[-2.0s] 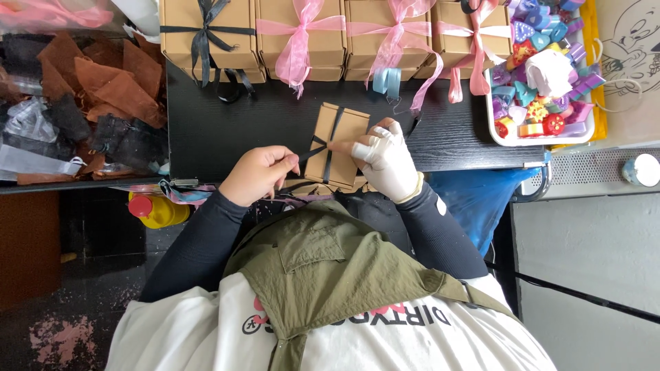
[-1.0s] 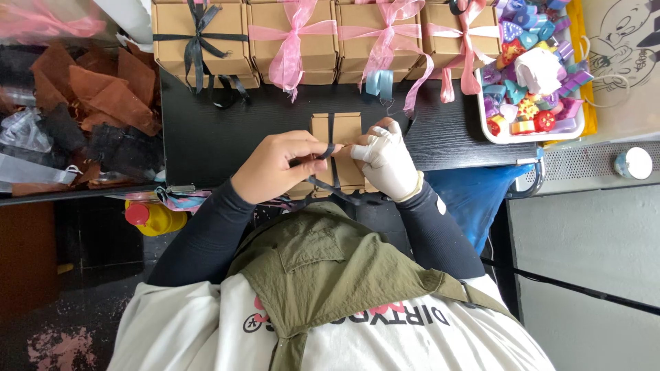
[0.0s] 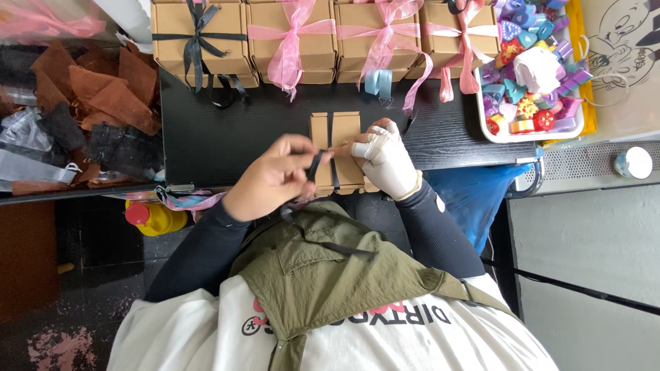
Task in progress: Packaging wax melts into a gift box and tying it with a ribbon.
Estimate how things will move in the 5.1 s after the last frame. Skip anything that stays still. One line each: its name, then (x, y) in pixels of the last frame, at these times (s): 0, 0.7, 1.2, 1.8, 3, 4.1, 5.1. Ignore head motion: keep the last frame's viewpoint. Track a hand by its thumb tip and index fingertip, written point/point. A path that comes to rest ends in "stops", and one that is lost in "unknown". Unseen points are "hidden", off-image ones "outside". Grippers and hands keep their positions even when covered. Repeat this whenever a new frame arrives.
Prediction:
small closed cardboard gift box: (336, 151) (336, 151) (341, 158) (335, 160) (344, 155) (348, 157) (347, 149)
black ribbon: (322, 157) (326, 152) (348, 150) (332, 163) (343, 158) (348, 160) (345, 154)
left hand: (308, 187)/(324, 168) (326, 151)/(309, 148) (336, 162)/(353, 148) (332, 156)/(336, 152) (306, 154)/(285, 140) (315, 160)/(302, 145) (323, 172)/(318, 161)
right hand: (361, 158)/(338, 151) (349, 147)/(351, 139) (365, 128)/(368, 147) (348, 182)/(362, 183) (377, 154)/(380, 160) (379, 162)/(383, 163) (395, 144)/(413, 143)

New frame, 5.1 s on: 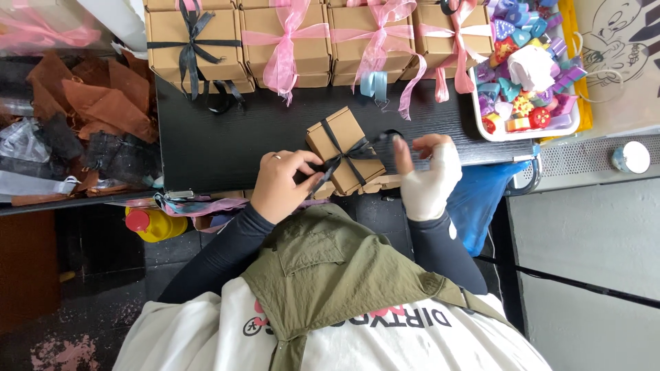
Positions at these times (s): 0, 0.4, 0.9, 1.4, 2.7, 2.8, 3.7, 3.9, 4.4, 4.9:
small closed cardboard gift box: (345, 150) (344, 139) (336, 127) outside hidden hidden hidden hidden hidden hidden
black ribbon: (343, 156) (337, 140) (328, 133) outside hidden hidden hidden hidden hidden hidden
cardboard box with hinged lid: hidden hidden hidden hidden hidden hidden (373, 193) (369, 184) (330, 104) (330, 100)
left hand: (322, 174)/(317, 163) (312, 172)/(314, 164) (270, 147)/(269, 144) (274, 151)/(272, 150) (286, 149)/(284, 149) (288, 148)/(286, 148) (353, 214)/(359, 203) (336, 196)/(359, 179) (300, 103)/(300, 89) (374, 219)/(378, 216)
right hand: (393, 145)/(411, 144) (337, 177)/(347, 112) (344, 162)/(327, 91) (345, 30)/outside (331, 184)/(331, 184) (324, 184)/(328, 182) (400, 185)/(382, 184) (443, 197)/(419, 224) (468, 180)/(505, 179) (413, 181)/(406, 190)

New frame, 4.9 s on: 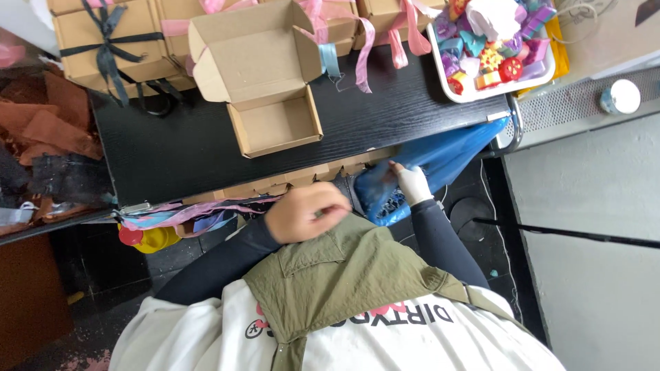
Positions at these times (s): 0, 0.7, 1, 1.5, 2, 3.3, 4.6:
blue plastic bag: (418, 173) (423, 164) (418, 162) (430, 163) (425, 160) (422, 159) (413, 162)
bunch of blue and white shredded paper: hidden hidden hidden (375, 175) (369, 179) (379, 176) (421, 163)
left hand: (341, 214)/(345, 209) (362, 183)/(371, 164) (360, 180)/(368, 159) (371, 196)/(371, 161) (360, 181)/(365, 164) (355, 177)/(370, 157) (360, 180)/(369, 162)
right hand: (392, 163)/(388, 173) (383, 188)/(389, 170) (384, 180)/(387, 179) (386, 165)/(385, 162) (376, 182)/(375, 158) (381, 179)/(382, 163) (443, 147)/(423, 153)

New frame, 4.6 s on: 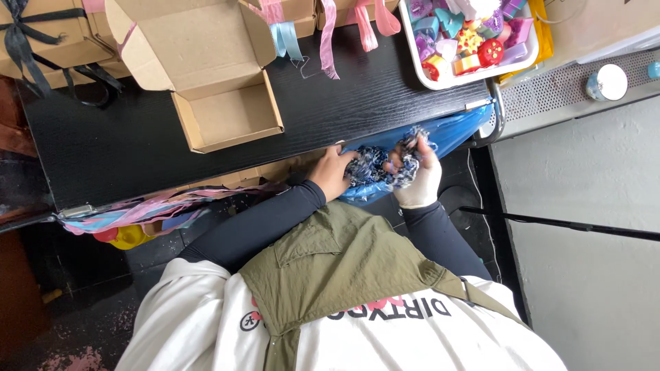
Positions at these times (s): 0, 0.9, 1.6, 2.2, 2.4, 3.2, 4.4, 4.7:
cardboard box with hinged lid: (221, 91) (221, 91) (221, 91) (221, 91) (221, 91) (245, 90) (260, 98) (264, 98)
blue plastic bag: (397, 157) (417, 162) stops
bunch of blue and white shredded paper: (407, 158) (333, 168) (295, 164) (274, 152) (261, 115) (270, 107) (269, 121) (271, 123)
left hand: (347, 176)/(356, 157) (328, 131)/(358, 144) (294, 130)/(302, 102) (255, 117)/(288, 105) (246, 87)/(268, 92) (286, 152)/(263, 130) (270, 160)/(245, 136) (267, 160)/(246, 138)
right hand: (429, 142)/(409, 147) (324, 155)/(315, 139) (286, 209)/(272, 159) (284, 243)/(265, 161) (289, 202)/(296, 156) (283, 147)/(280, 120) (288, 159)/(302, 127) (294, 156)/(310, 131)

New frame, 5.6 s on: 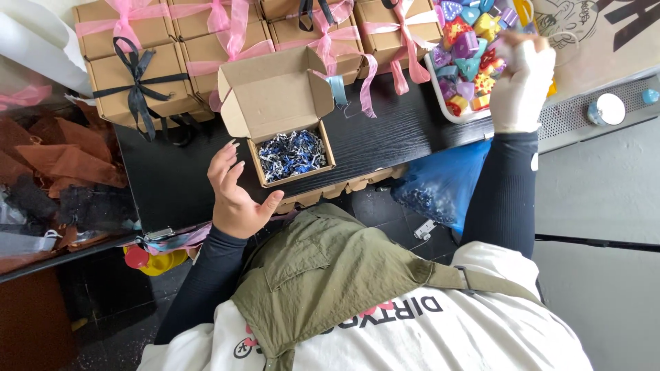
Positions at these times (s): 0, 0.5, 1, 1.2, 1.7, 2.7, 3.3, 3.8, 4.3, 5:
white wiping tissue: (507, 52) (500, 53) (442, 113) (373, 160) (332, 193) (354, 204) (331, 227) (362, 206) hidden hidden
teal tree-shaped wax melt: (467, 67) (467, 64) (398, 129) (339, 176) (330, 205) (331, 200) (308, 220) (250, 194) (212, 179) (210, 180)
red flower-shaped wax melt: (491, 62) (491, 62) (491, 62) (491, 62) (491, 62) (491, 62) (491, 62) (491, 62) (480, 63) (484, 89)
left hand: (284, 189)/(241, 162) (282, 186)/(240, 163) (287, 186)/(286, 164) (324, 194)/(325, 149) (316, 202)/(332, 170) (330, 220)/(328, 184) (340, 233)/(313, 193) (286, 206)/(237, 172) (243, 171)/(198, 181) (266, 177)/(229, 152)
right hand: (513, 65)/(511, 40) (468, 78)/(482, 62) (397, 148)/(417, 123) (344, 192)/(350, 159) (337, 239)/(333, 152) (334, 212)/(342, 174) (327, 221)/(315, 200) (363, 191)/(353, 193) (482, 71)/(503, 51) (487, 100)/(503, 87)

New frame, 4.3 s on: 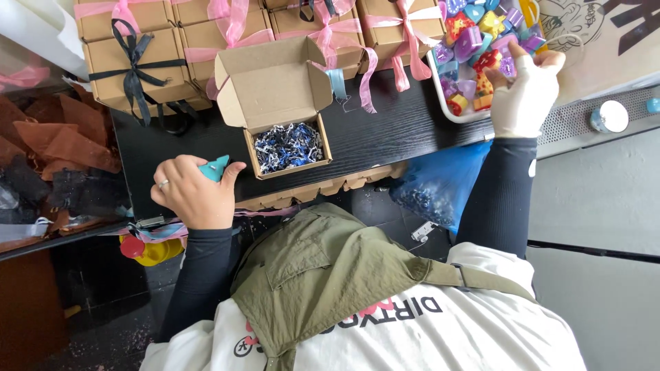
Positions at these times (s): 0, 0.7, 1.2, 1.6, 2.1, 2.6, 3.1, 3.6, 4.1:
white wiping tissue: hidden hidden (383, 190) (359, 171) (369, 201) (371, 186) (347, 209) (490, 74) (484, 82)
red flower-shaped wax melt: (489, 62) (495, 85) (355, 187) (336, 178) (335, 182) (326, 195) (319, 177) (254, 183) (251, 171)
left hand: (246, 161)/(200, 169) (270, 167)/(233, 141) (360, 212)/(351, 156) (345, 202)/(337, 166) (347, 206)/(328, 173) (341, 214)/(321, 174) (336, 193)/(302, 173) (277, 197)/(239, 182) (259, 181)/(235, 168)
right hand: (491, 71)/(512, 51) (495, 98)/(512, 85) (366, 213)/(362, 170) (353, 175)/(348, 156) (350, 213)/(366, 200) (382, 173)/(371, 168) (361, 192)/(344, 195) (492, 66)/(501, 66) (412, 113)/(418, 102)

